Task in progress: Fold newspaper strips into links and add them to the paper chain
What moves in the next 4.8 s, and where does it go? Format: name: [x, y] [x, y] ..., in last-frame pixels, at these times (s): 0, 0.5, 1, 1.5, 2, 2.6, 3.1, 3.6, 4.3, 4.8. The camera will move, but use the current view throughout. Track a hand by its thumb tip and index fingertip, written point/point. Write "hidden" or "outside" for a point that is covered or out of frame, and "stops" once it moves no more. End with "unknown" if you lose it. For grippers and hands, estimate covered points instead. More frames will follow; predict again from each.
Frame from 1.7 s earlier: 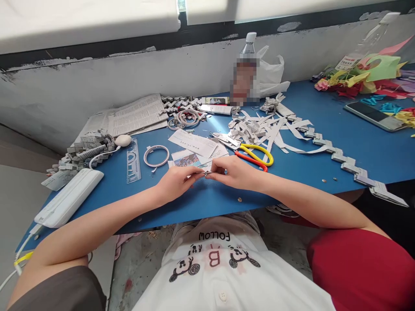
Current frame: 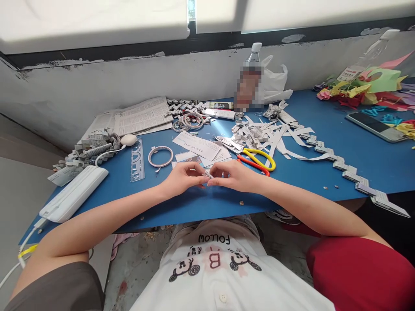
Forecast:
folded newspaper link: hidden hidden hidden hidden hidden [157, 131] [198, 160] [200, 168] [202, 170] [203, 170]
left hand: [213, 181]/[204, 179] [211, 176]/[209, 175] [210, 176]/[207, 178] [205, 175]/[205, 178] [154, 151]/[153, 150] [160, 135]/[156, 135] [196, 162]/[198, 156] [201, 168]/[201, 165] [203, 166]/[202, 164] [205, 167]/[202, 165]
right hand: [207, 185]/[213, 182] [209, 179]/[213, 183] [208, 180]/[210, 187] [206, 181]/[206, 185] [209, 176]/[208, 175] [210, 176]/[207, 173] [209, 177]/[203, 167] [210, 174]/[207, 168] [209, 163]/[210, 166] [210, 170]/[210, 170]

